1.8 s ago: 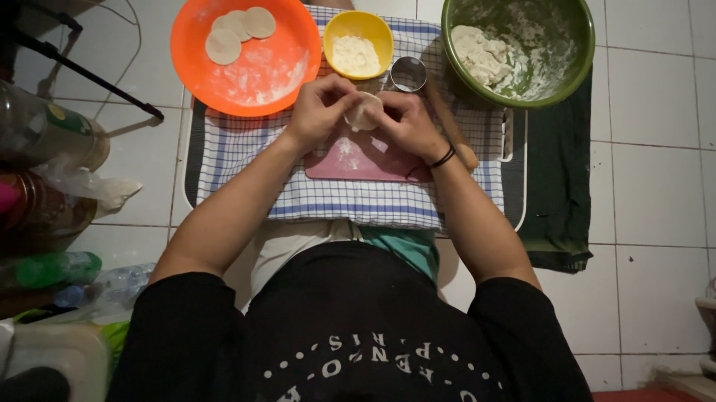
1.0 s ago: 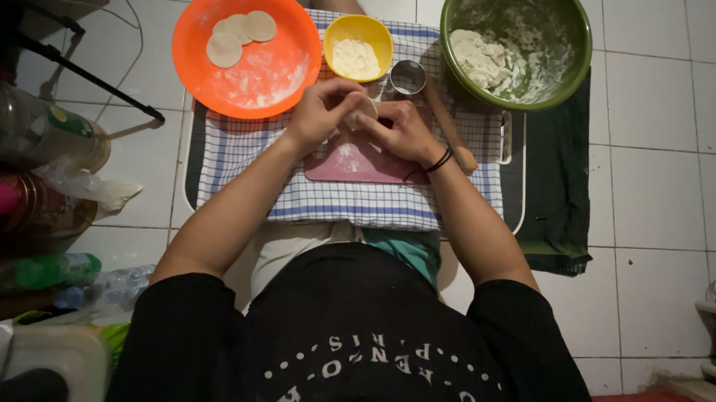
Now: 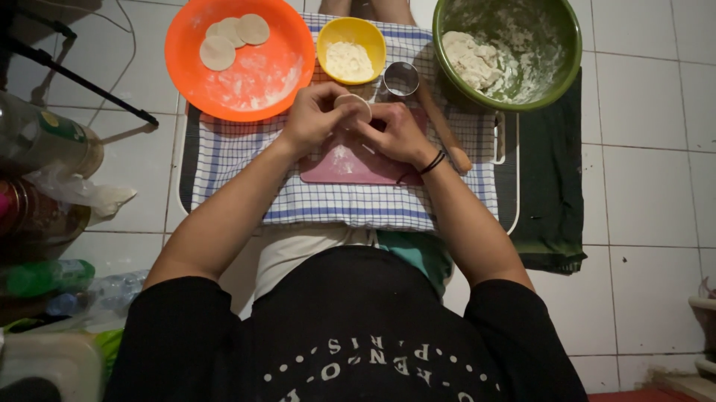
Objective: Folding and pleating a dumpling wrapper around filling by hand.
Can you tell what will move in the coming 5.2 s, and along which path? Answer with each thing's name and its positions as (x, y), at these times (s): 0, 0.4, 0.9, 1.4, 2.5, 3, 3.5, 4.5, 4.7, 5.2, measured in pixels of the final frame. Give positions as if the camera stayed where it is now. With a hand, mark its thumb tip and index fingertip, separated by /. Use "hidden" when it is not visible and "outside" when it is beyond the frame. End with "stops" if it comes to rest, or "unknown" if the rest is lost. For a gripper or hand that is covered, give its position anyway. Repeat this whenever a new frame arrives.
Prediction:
left hand: (360, 109)/(356, 102) (361, 109)/(355, 103) (356, 99)/(354, 101) (355, 99)/(356, 103) (355, 96)/(356, 102) (356, 88)/(359, 92) (355, 92)/(355, 99) (362, 109)/(357, 107) (362, 99)/(360, 102) (364, 106)/(364, 103)

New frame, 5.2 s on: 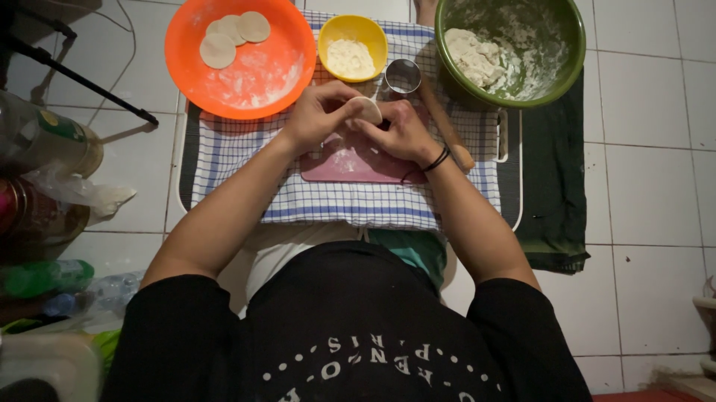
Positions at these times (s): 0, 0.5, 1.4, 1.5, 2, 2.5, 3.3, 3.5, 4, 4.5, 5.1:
round white dumpling wrapper: (364, 112) (364, 93) (360, 107) (359, 103) (363, 101) (366, 111) (365, 107) (363, 116) (364, 100) (361, 107) (367, 109)
left hand: (364, 104)/(365, 101) (350, 88)/(354, 88) (356, 103)/(353, 101) (352, 97)/(352, 97) (361, 104)/(351, 105) (358, 102)/(355, 105) (355, 97)/(354, 98) (357, 101)/(358, 101) (351, 93)/(354, 93) (353, 98)/(354, 96) (359, 106)/(354, 103)
right hand: (355, 126)/(367, 132) (370, 106)/(367, 110) (359, 125)/(356, 122) (358, 122)/(356, 122) (355, 118)/(366, 130) (354, 120)/(368, 133) (358, 121)/(358, 120) (357, 121)/(356, 120) (364, 113)/(359, 106) (358, 124)/(362, 128) (360, 122)/(363, 126)

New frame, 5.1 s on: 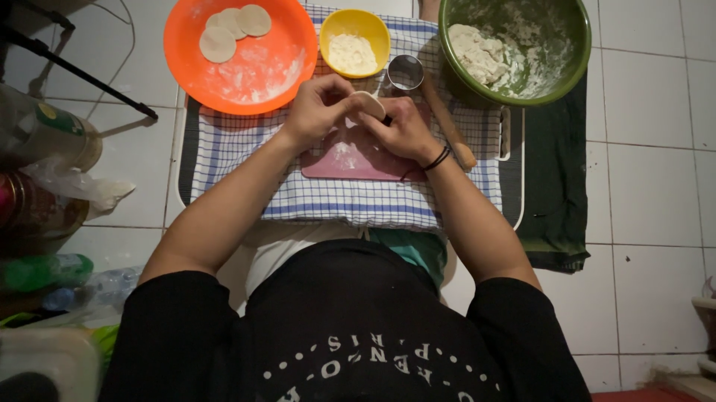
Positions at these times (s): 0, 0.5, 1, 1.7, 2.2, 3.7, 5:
round white dumpling wrapper: (368, 106) (362, 101) (358, 95) (363, 98) (359, 98) (357, 94) (353, 98)
left hand: (360, 103)/(355, 100) (357, 97)/(355, 96) (357, 95)/(361, 92) (360, 98)/(362, 99) (357, 95)/(361, 94) (349, 87)/(354, 91) (354, 92)/(355, 91)
right hand: (361, 118)/(364, 123) (359, 119)/(359, 122) (365, 110)/(364, 115) (368, 102)/(367, 111) (363, 112)/(365, 119) stops

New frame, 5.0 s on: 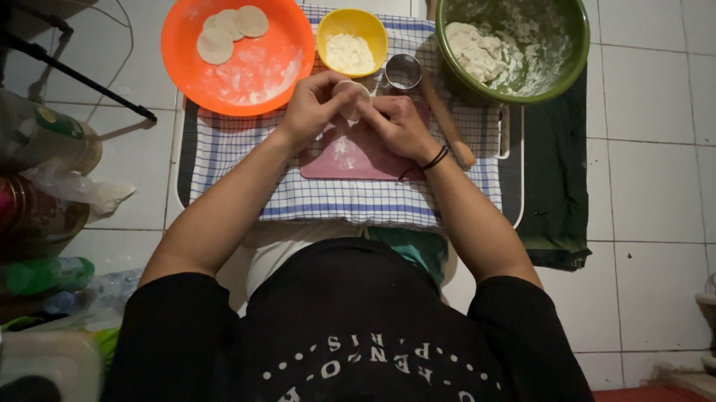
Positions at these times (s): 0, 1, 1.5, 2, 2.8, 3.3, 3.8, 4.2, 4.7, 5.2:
right hand: (362, 109)/(362, 119) (360, 111)/(368, 124) (358, 115)/(353, 115) (359, 116)/(354, 114) (362, 110)/(363, 121) (361, 116)/(361, 122) (368, 105)/(367, 113) (359, 113)/(359, 118) (358, 116)/(353, 117) (356, 117)/(349, 113)

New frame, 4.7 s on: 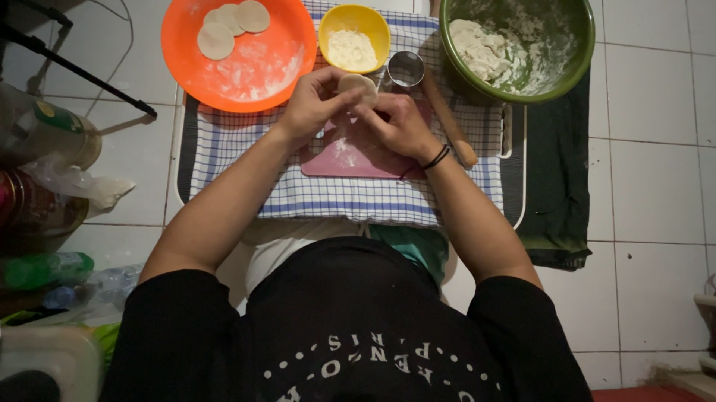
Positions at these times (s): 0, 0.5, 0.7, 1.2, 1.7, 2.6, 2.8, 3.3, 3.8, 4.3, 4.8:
round white dumpling wrapper: (358, 90) (357, 90) (359, 89) (353, 91) (350, 86) (350, 97) (349, 96) (350, 103) (354, 94) stops
left hand: (357, 97)/(358, 88) (358, 96)/(356, 88) (356, 96)/(355, 86) (362, 96)/(355, 82) (358, 89)/(345, 57) (368, 96)/(362, 88) (356, 91)/(352, 85) (357, 97)/(354, 90) stops
right hand: (359, 113)/(354, 114) (358, 114)/(350, 110) (363, 112)/(357, 111) (357, 111)/(365, 124) (362, 98)/(363, 102) (358, 102)/(359, 98) (354, 108)/(358, 101) (358, 110)/(355, 107) (361, 98)/(362, 101) (353, 106)/(360, 108) (356, 114)/(363, 116)

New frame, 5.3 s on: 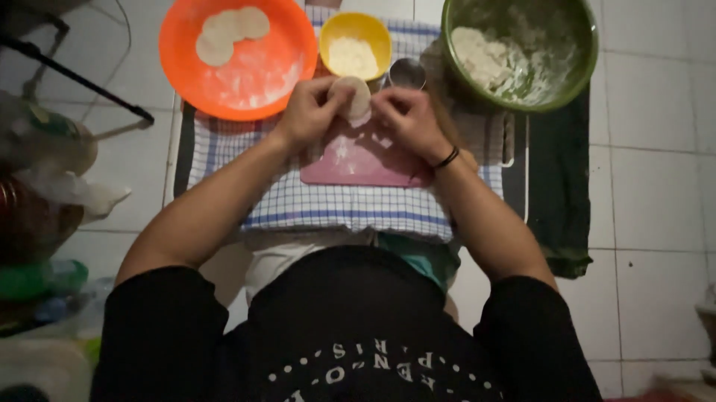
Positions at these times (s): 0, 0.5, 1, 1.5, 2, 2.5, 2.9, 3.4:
round white dumpling wrapper: (351, 98) (359, 114) (359, 121) (358, 122) (359, 122) (358, 116) (359, 116) (353, 106)
left hand: (352, 87)/(345, 106) (364, 111)/(365, 108) (356, 118)/(364, 115) (357, 120)/(364, 115) (361, 119)/(367, 116) (362, 111)/(368, 112) (362, 107)/(366, 112) (350, 94)/(358, 101)
right hand: (374, 103)/(372, 110) (393, 100)/(388, 85) (372, 74)/(369, 56) (368, 57)/(363, 52) (371, 76)/(358, 58) (365, 68)/(361, 60) (364, 57)/(366, 52) (388, 138)/(382, 128)

